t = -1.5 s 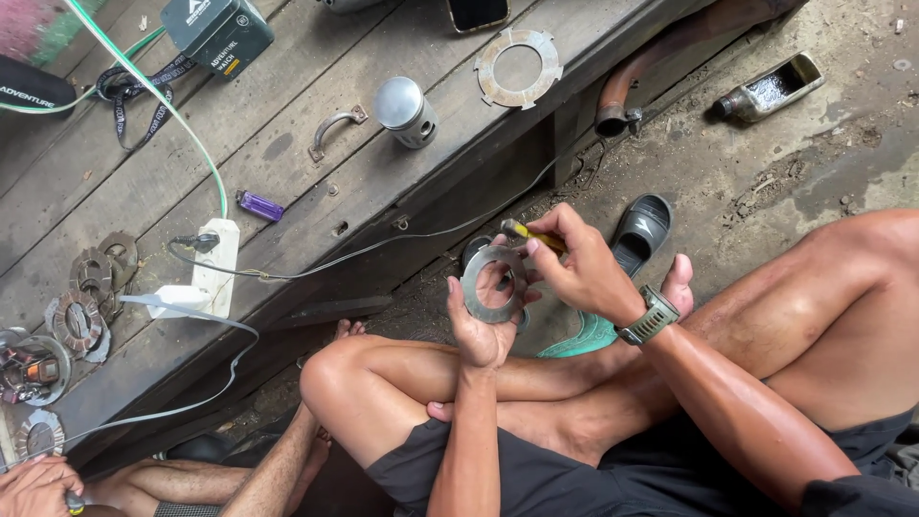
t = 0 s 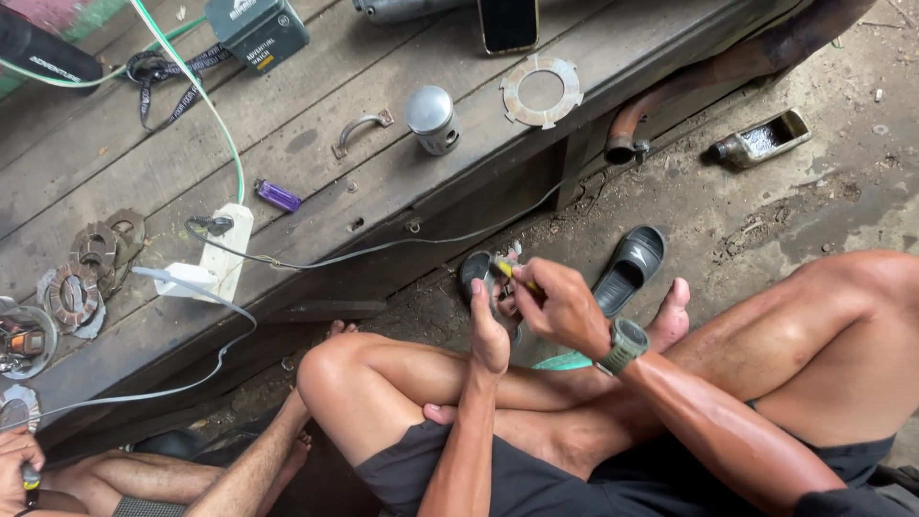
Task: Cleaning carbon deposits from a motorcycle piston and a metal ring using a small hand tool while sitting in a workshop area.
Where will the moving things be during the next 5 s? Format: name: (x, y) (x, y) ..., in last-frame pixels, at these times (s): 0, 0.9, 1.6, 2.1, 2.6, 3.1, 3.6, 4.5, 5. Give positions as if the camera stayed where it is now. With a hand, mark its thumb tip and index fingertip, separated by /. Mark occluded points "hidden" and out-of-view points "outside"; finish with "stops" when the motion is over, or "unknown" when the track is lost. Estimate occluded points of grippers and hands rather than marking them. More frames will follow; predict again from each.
small yellow utility knife: (521, 280) (517, 292) (516, 294) (513, 294) (514, 288) (515, 284) (518, 275) (518, 289) (541, 246)
right hand: (517, 284)/(522, 287) (510, 293)/(520, 300) (512, 297)/(520, 303) (506, 297)/(515, 303) (506, 291)/(515, 295) (507, 287)/(516, 289) (510, 277)/(519, 281) (509, 291)/(519, 293) (533, 249)/(535, 247)

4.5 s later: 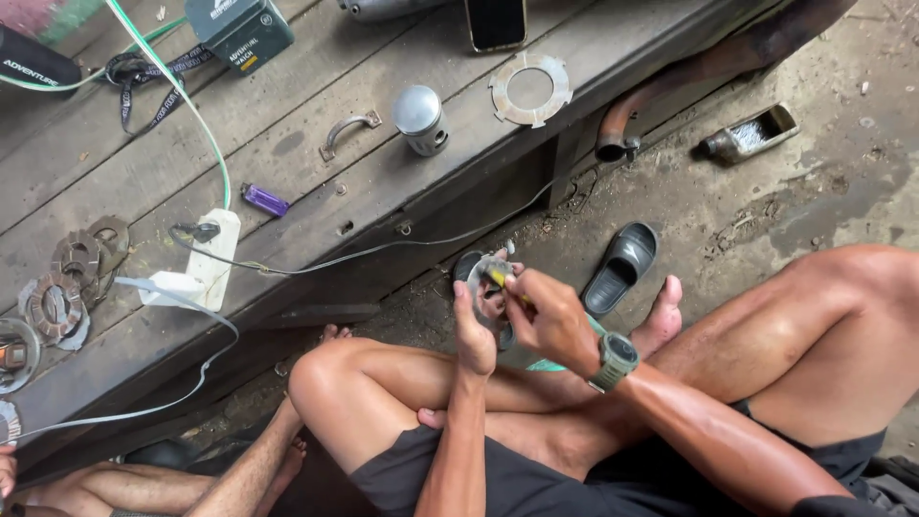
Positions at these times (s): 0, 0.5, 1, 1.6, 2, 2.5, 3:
small yellow utility knife: (513, 290) (535, 247) (556, 248) (542, 261) stops
left hand: (452, 283)/(498, 252) (460, 285)/(510, 257) (429, 284)/(485, 249) (454, 283)/(499, 249) (473, 285)/(506, 263) (475, 286)/(506, 268) (476, 287)/(505, 270)
right hand: (504, 293)/(513, 295) (527, 250)/(529, 248) (539, 252)/(542, 241) (521, 267)/(531, 261) (518, 269)/(531, 267) stops

